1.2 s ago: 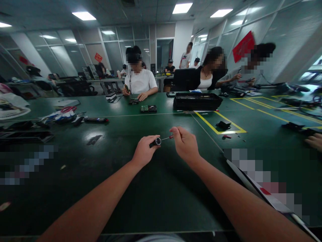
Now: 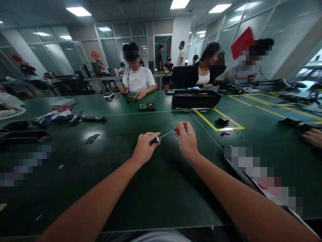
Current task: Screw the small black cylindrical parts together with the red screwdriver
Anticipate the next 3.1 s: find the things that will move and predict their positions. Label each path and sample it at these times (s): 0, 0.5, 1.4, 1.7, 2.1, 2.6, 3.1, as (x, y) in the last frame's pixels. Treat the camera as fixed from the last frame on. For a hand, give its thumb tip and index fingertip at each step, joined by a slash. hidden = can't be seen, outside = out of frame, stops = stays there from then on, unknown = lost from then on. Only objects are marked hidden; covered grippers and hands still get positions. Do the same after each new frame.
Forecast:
left hand: (158, 143)/(161, 134) (158, 145)/(162, 135) (160, 146)/(163, 136) (160, 146)/(163, 136) (159, 146)/(162, 136) (154, 139)/(154, 130) (161, 144)/(160, 142)
right hand: (179, 123)/(177, 127) (171, 128)/(170, 130) (174, 126)/(173, 128) (174, 126)/(173, 129) (176, 126)/(175, 128) (179, 124)/(178, 125) (178, 125)/(176, 126)

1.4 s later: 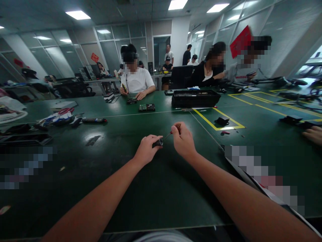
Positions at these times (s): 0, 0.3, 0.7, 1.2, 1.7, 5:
black cylinder with silver rim: (158, 143) (158, 142) (158, 141) (151, 136) (155, 142) hidden
left hand: (160, 146)/(163, 136) (160, 146)/(163, 136) (159, 146)/(162, 136) (155, 139)/(154, 130) (161, 144)/(160, 142) unknown

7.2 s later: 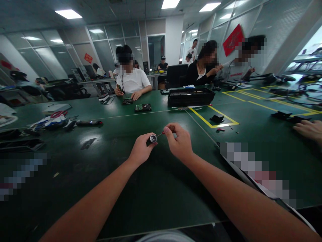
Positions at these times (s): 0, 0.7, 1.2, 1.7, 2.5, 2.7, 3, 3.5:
red screwdriver: (164, 132) (163, 135) (163, 135) (168, 131) (167, 132) (168, 133) (171, 129) (172, 128)
small dark round insert: (153, 139) (152, 139) (153, 139) (155, 139) (157, 141) (158, 141) (162, 145) (162, 145)
right hand: (165, 128)/(164, 130) (167, 128)/(161, 128) (165, 128)/(163, 128) (174, 123)/(170, 127) (170, 125)/(168, 128) (171, 125)/(169, 127) (174, 123)/(172, 125) (176, 121)/(174, 124)

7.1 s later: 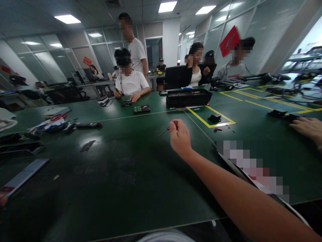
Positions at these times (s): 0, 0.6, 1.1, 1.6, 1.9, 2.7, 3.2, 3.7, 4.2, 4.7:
red screwdriver: (168, 128) (168, 128) (165, 129) (165, 131) (163, 130) (161, 132) (163, 133) (162, 133) (166, 130) (168, 131)
black cylinder with silver rim: hidden hidden (58, 163) (138, 135) (149, 137) (149, 139) (149, 139) (150, 140) stops
small dark round insert: hidden hidden hidden hidden (149, 137) (151, 139) (151, 139) (152, 139) (153, 139) (162, 152)
right hand: (171, 123)/(169, 126) (171, 123)/(169, 126) (165, 125)/(163, 126) (166, 125)/(163, 128) (167, 125)/(164, 127) (163, 129)/(161, 130) (165, 128)/(160, 127) (165, 128)/(163, 129) (170, 123)/(168, 127) (171, 123)/(169, 127)

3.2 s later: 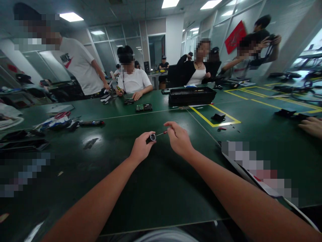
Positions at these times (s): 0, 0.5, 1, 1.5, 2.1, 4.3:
red screwdriver: (165, 132) (165, 132) (168, 129) stops
black cylinder with silver rim: (151, 138) (152, 139) (153, 138) (154, 140) (158, 151) hidden
small dark round insert: (153, 137) (154, 138) (155, 138) (164, 151) (166, 155) hidden
left hand: (154, 141)/(156, 133) (155, 142)/(157, 133) (156, 141)/(158, 131) (156, 142)/(159, 132) (165, 155)/(165, 147) unknown
right hand: (167, 127)/(163, 126) (167, 127)/(165, 127) (172, 122)/(170, 125) stops

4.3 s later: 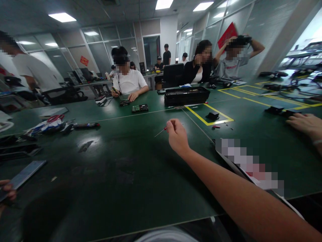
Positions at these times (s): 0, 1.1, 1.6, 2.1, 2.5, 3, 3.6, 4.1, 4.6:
red screwdriver: (166, 128) (165, 129) (165, 129) (163, 130) (164, 128) (161, 130) (159, 133) (161, 132) (162, 132)
black cylinder with silver rim: hidden hidden hidden (69, 163) (132, 138) (148, 140) (148, 139) (150, 140) (150, 140)
right hand: (168, 122)/(166, 126) (168, 122)/(166, 126) (168, 122)/(166, 126) (164, 123)/(162, 127) (163, 125)/(162, 124) (163, 125)/(161, 129) (158, 127)/(165, 134) (161, 125)/(161, 132) (163, 126)/(161, 125)

